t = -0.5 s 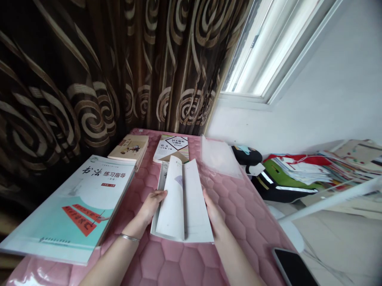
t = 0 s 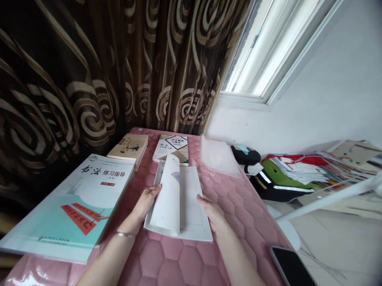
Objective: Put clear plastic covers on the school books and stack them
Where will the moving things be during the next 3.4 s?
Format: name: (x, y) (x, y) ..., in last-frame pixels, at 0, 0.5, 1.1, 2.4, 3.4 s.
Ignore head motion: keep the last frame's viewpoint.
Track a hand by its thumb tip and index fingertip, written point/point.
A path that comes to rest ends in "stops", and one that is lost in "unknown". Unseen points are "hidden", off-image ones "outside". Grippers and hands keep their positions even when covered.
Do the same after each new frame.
white and teal calligraphy book in clear plastic cover: (178, 201) (178, 198) (188, 175) (181, 180) (142, 192)
left hand: (163, 185)/(166, 192) (164, 194)/(162, 177) (163, 186)/(168, 185) (164, 191)/(164, 188) (104, 199)/(105, 199)
right hand: (194, 195)/(191, 194) (196, 192)/(192, 191) (207, 189)/(201, 187) (208, 197)/(200, 196) (162, 202)/(159, 193)

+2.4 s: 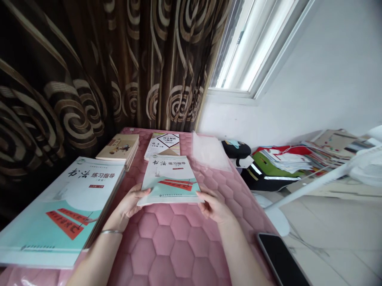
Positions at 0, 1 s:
white and teal calligraphy book in clear plastic cover: (170, 178) (130, 193)
left hand: (153, 190)/(154, 186) (90, 202)/(91, 202)
right hand: (196, 192)/(189, 191) (149, 200)/(147, 192)

